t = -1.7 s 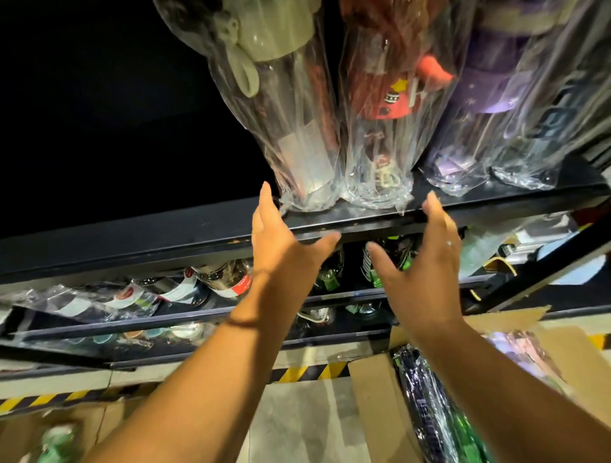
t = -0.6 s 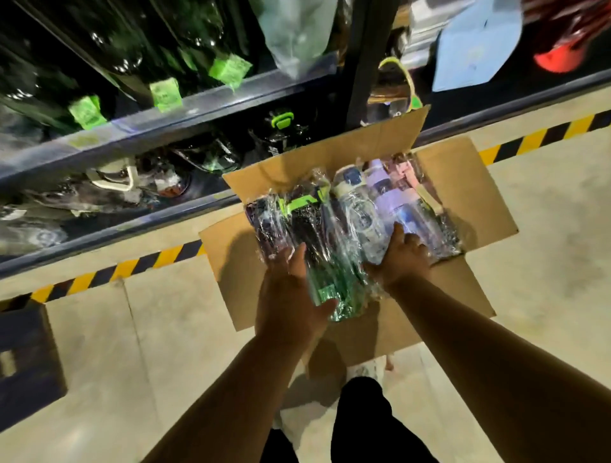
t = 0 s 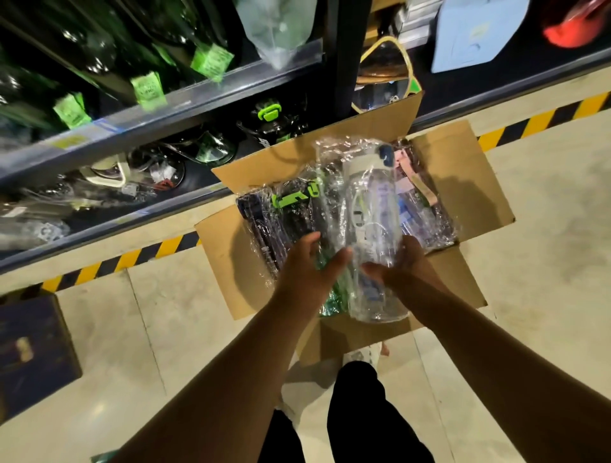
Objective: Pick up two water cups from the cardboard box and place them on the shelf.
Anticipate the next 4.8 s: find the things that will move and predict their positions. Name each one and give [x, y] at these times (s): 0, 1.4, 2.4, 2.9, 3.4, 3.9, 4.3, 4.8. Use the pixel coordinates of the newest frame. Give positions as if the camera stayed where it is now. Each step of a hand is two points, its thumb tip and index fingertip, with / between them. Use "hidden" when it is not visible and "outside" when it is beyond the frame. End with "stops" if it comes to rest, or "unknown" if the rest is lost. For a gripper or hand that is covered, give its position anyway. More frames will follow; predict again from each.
clear bottle with white lid: [372, 234] outside hidden hidden hidden hidden hidden hidden
wide dark green bottle with lime handle: [307, 229] [21, 321] hidden hidden hidden hidden hidden hidden
left hand: [357, 250]/[324, 235] outside unknown
right hand: [359, 269]/[379, 247] outside/[83, 321] unknown

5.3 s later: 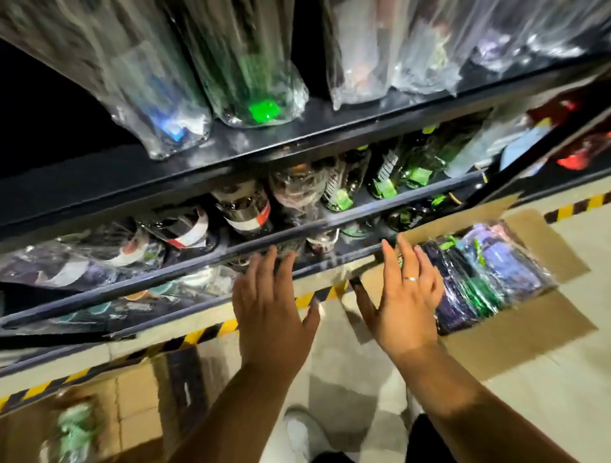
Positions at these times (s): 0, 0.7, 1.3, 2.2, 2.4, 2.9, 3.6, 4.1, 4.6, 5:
dark purple bottle: [447, 294] [447, 294] [436, 280] [416, 316] [412, 312] [372, 328] outside outside outside outside
green bottle with Sport lettering: [468, 277] [468, 277] [468, 277] [458, 270] [462, 282] [431, 315] [132, 410] outside [17, 124] [29, 67]
left hand: [324, 307]/[294, 259] [467, 317]/[439, 277] [441, 298]/[422, 277] [431, 306]/[418, 313] [428, 300]/[412, 308] [387, 318]/[382, 320] outside outside outside outside
right hand: [366, 291]/[393, 249] [459, 303]/[485, 277] [442, 313]/[457, 287] [463, 303]/[485, 285] [468, 303]/[479, 294] [441, 360]/[423, 339] outside/[159, 411] outside/[64, 198] outside/[59, 118] outside/[97, 103]

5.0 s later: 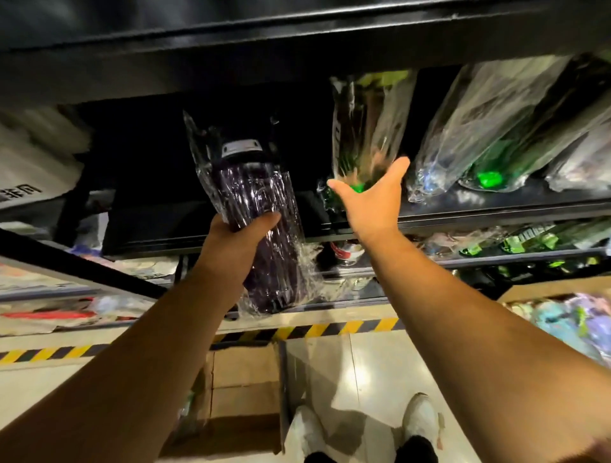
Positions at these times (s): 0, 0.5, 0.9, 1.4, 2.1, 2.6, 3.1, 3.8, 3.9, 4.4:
dark purple bottle: [260, 224] [268, 220] [261, 166] [265, 143] [281, 162] stops
green bottle with Sport lettering: [368, 134] [374, 134] [379, 136] [380, 129] [376, 173] stops
lavender bottle with lime strap: [594, 323] [594, 323] [594, 323] [594, 323] [594, 323] [594, 323] [594, 323] [594, 323] [594, 323] outside
left hand: [276, 212]/[260, 206] [287, 211]/[265, 199] [285, 170]/[252, 171] [309, 184]/[257, 154] [320, 270]/[272, 224] [470, 380]/[459, 328] outside [609, 355]/[597, 321] [599, 352]/[584, 321] outside/[610, 329]
right hand: [336, 183]/[395, 161] [337, 197]/[400, 164] [338, 213]/[395, 171] [339, 215]/[391, 172] [349, 262]/[384, 224] [504, 380]/[527, 352] outside outside outside outside

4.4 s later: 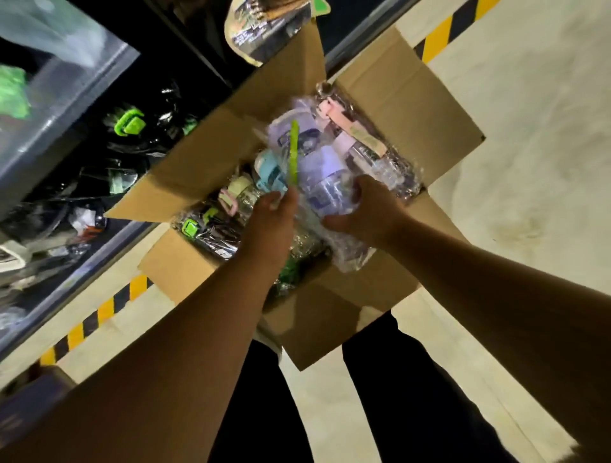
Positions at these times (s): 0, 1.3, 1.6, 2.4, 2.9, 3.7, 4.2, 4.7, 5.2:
lavender bottle with lime strap: [320, 179] [261, 220] [244, 229] hidden hidden outside outside outside outside
pink bottle with pink strap: [368, 145] [332, 164] [322, 189] hidden hidden hidden hidden hidden hidden
left hand: [302, 179]/[297, 187] [267, 203]/[247, 200] [231, 222]/[226, 216] unknown
right hand: [320, 221]/[347, 190] [337, 196]/[360, 152] [303, 229]/[349, 186] unknown

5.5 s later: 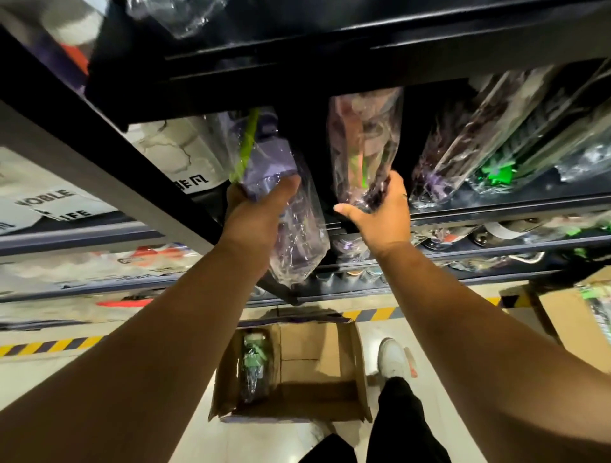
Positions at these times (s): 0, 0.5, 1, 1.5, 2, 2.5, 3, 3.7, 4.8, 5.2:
lavender bottle with lime strap: [277, 191] [271, 150] [279, 143] [284, 151] [258, 163] [258, 163] hidden hidden hidden hidden
pink bottle with pink strap: [363, 148] [366, 146] [368, 137] [370, 145] [387, 158] hidden hidden hidden hidden hidden
clear bottle with blue lid and lettered band: outside outside outside outside outside outside outside outside outside [588, 319]
left hand: [296, 174]/[271, 179] [310, 167]/[248, 156] [327, 199]/[282, 196] [326, 244]/[277, 203] [494, 414]/[472, 324] outside outside outside outside outside/[591, 305]
right hand: [332, 202]/[376, 175] [333, 204]/[375, 174] [340, 202]/[375, 172] [350, 223]/[397, 183] [586, 409]/outside outside outside outside outside outside

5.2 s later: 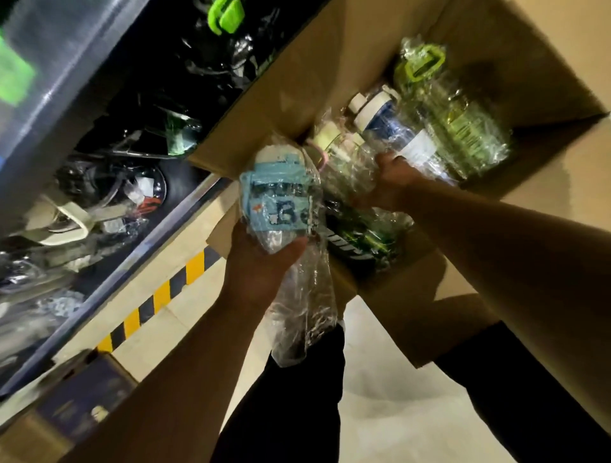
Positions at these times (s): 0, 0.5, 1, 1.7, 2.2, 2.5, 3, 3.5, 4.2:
clear bottle with blue lid and lettered band: [286, 234] [297, 248] hidden hidden hidden hidden hidden hidden hidden
pale green bottle with pink handle: [355, 172] [427, 221] hidden hidden hidden hidden hidden hidden hidden
left hand: [301, 241]/[268, 213] [336, 272]/[284, 218] unknown
right hand: [354, 200]/[376, 158] [413, 273]/[453, 215] unknown

